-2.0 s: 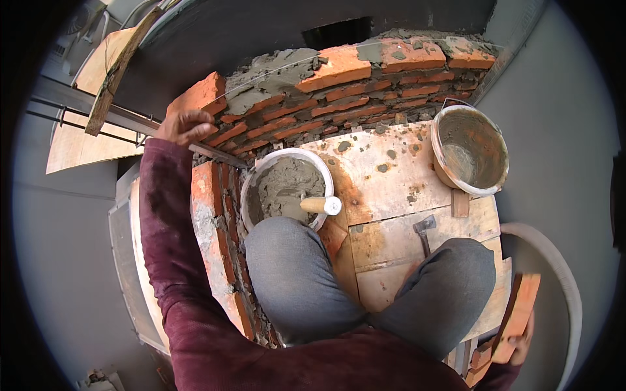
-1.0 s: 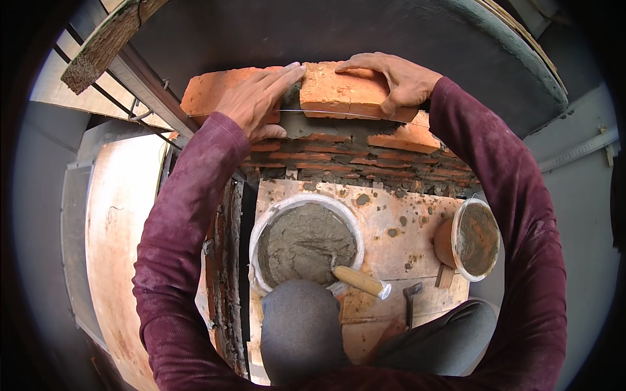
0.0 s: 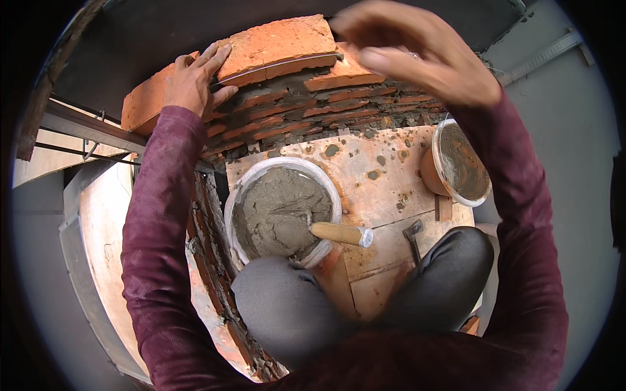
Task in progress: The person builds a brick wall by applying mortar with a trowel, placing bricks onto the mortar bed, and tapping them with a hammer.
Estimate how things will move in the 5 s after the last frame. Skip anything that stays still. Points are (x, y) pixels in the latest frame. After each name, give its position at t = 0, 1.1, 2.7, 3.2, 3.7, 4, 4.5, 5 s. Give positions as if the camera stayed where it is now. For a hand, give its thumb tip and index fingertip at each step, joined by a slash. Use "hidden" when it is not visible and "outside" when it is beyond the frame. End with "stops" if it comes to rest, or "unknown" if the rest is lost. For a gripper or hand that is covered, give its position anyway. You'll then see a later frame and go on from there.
small metal hammer: (414, 240) (359, 10) (302, 35) (305, 23) (298, 24) (285, 31) (431, 176) (406, 218)
left hand: (228, 89)/(226, 46) (241, 78)/(239, 39) (238, 79)/(237, 41) (239, 76)/(237, 39) (239, 76)/(237, 38) (240, 75)/(236, 37) (231, 136)/(215, 96) (236, 214)/(233, 207)
right hand: (365, 56)/(341, 37) (400, 47)/(386, 6) (347, 55)/(327, 32) (355, 50)/(332, 26) (342, 42)/(323, 18) (334, 44)/(312, 24) (432, 197)/(442, 197) (411, 215)/(416, 220)

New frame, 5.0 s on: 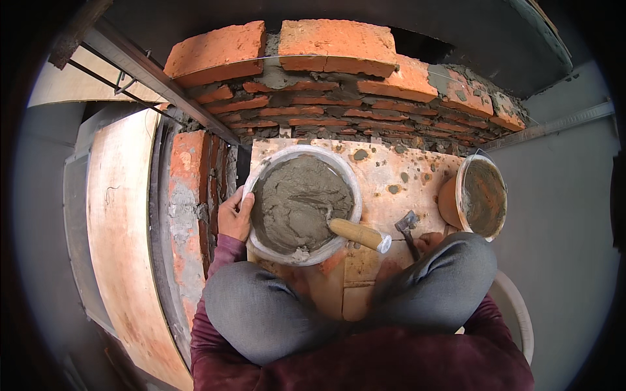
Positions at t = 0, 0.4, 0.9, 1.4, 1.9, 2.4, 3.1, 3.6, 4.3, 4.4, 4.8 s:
trowel with wooden handle: (333, 224) (361, 208) (336, 136) (415, 111) (384, 207) (365, 222) outside outside outside outside outside
white mortar bucket: (301, 205) (325, 192) (301, 208) (305, 203) (324, 203) (320, 204) (303, 203) stops
left hand: (249, 195)/(246, 188) (279, 171)/(278, 163) (248, 197)/(250, 187) (252, 191)/(253, 180) (288, 177)/(287, 162) (268, 175)/(274, 170) (238, 92)/(224, 54) (248, 75)/(250, 52) (245, 66)/(253, 52) stops
right hand: (416, 235)/(419, 242) (363, 219)/(368, 215) (351, 160)/(357, 144) (431, 135)/(437, 132) (410, 225)/(411, 208) (388, 235)/(381, 228) (386, 32)/(390, 22) (366, 26)/(371, 16) (351, 14)/(353, 9) (353, 13)/(357, 9) (373, 25)/(376, 13)

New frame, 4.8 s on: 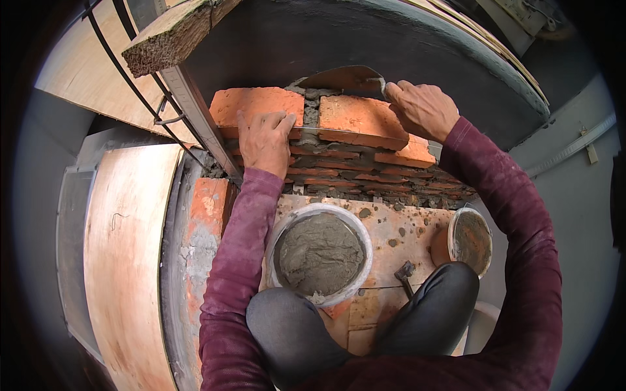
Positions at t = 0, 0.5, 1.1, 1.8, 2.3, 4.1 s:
trowel with wooden handle: (367, 81) (371, 80) (361, 234) (368, 261) (304, 58) (285, 58)
left hand: (281, 131)/(292, 117) (271, 186)/(264, 161) (274, 248)/(269, 239) (260, 252)/(263, 250) (364, 350)/(376, 308) unknown
right hand: (395, 107)/(398, 97) (403, 100)/(403, 94) (386, 251)/(387, 238) (390, 270)/(384, 266) (338, 77)/(341, 68) (321, 78)/(332, 75)

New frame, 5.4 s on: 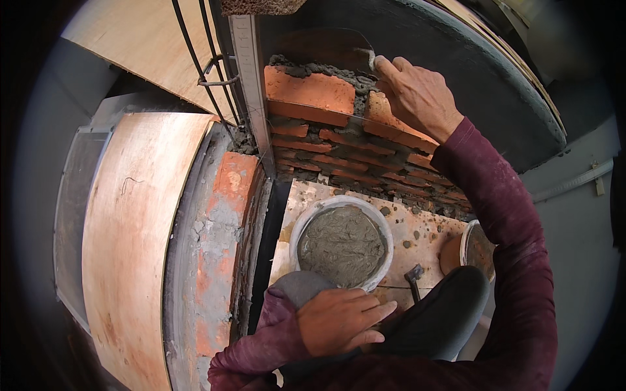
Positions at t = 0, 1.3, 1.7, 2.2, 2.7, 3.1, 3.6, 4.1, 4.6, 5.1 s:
trowel with wooden handle: (357, 52) (472, 108) (402, 222) (380, 262) (467, 171) (465, 99) (444, 101) (443, 110) (439, 99) (430, 93)
white mortar bucket: (341, 244) (341, 244) (359, 249) (355, 249) (347, 249) stops
left hand: (380, 340)/(393, 304) (282, 224)/(285, 222) (317, 227)/(305, 214) (305, 234)/(297, 225) (218, 276)/(202, 252) (221, 272)/(206, 246) (215, 261)/(207, 243) (216, 256)/(214, 240) (206, 255)/(203, 238) (207, 257)/(203, 240)
right hand: (381, 83)/(386, 74) (482, 152)/(487, 137) (418, 244)/(423, 233) (395, 270)/(388, 263) (486, 186)/(477, 185) (479, 127)/(481, 120) (460, 128)/(462, 123) (459, 134)/(462, 128) (453, 126)/(457, 119) (449, 123)/(453, 117)

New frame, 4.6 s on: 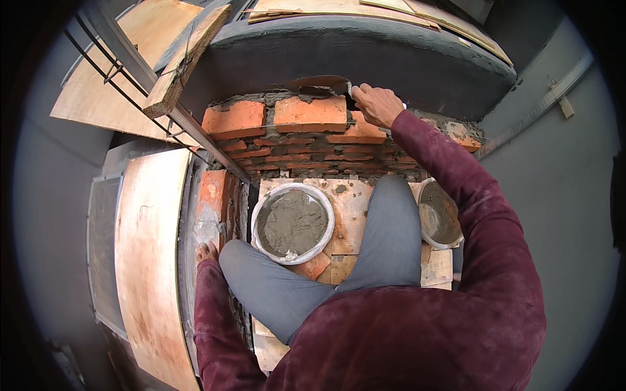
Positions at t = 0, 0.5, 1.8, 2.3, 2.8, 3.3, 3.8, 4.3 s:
trowel with wooden handle: (338, 86) (329, 85) (333, 82) (361, 91) (334, 156) (320, 218) (341, 201) (302, 81)
left hand: (213, 253)/(210, 240) (215, 255)/(210, 242) (211, 254)/(208, 243) (220, 253)/(215, 242) (222, 254)/(215, 243) (231, 256)/(217, 239) stops
right hand: (360, 103)/(361, 96) (355, 102)/(358, 96) (354, 100)/(354, 93) (371, 93)/(379, 96) (356, 159)/(356, 147) (324, 219)/(328, 213) (353, 192)/(362, 198) (327, 92)/(332, 87)

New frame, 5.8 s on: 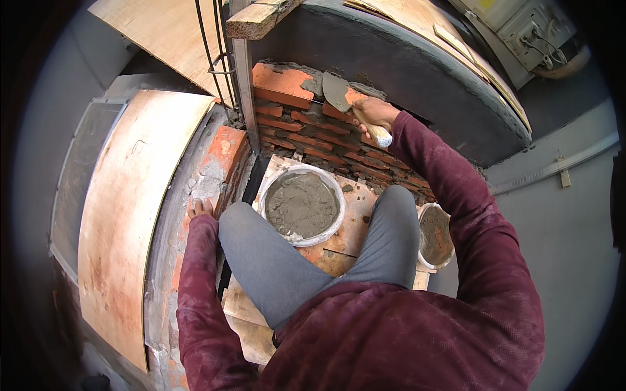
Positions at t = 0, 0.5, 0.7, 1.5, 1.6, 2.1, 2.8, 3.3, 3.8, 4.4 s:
trowel with wooden handle: (348, 104) (382, 118) (340, 95) (317, 87) (337, 95) (399, 121) (379, 118) (302, 94) (293, 82) (304, 52)
left hand: (214, 219)/(206, 201) (211, 216)/(204, 201) (211, 216)/(205, 199) (204, 216)/(205, 201) (200, 218)/(201, 203) (201, 217)/(202, 202) (210, 220)/(204, 202) (213, 215)/(210, 200) (215, 209)/(212, 196) (221, 218)/(211, 199)
right hand: (353, 103)/(351, 114) (386, 115)/(392, 125) (353, 101)/(358, 105) (323, 98)/(324, 97) (348, 109)/(348, 107) (408, 126)/(412, 129) (383, 117)/(376, 123) (307, 86)/(301, 89) (295, 77)/(298, 86) (324, 60)/(323, 55)

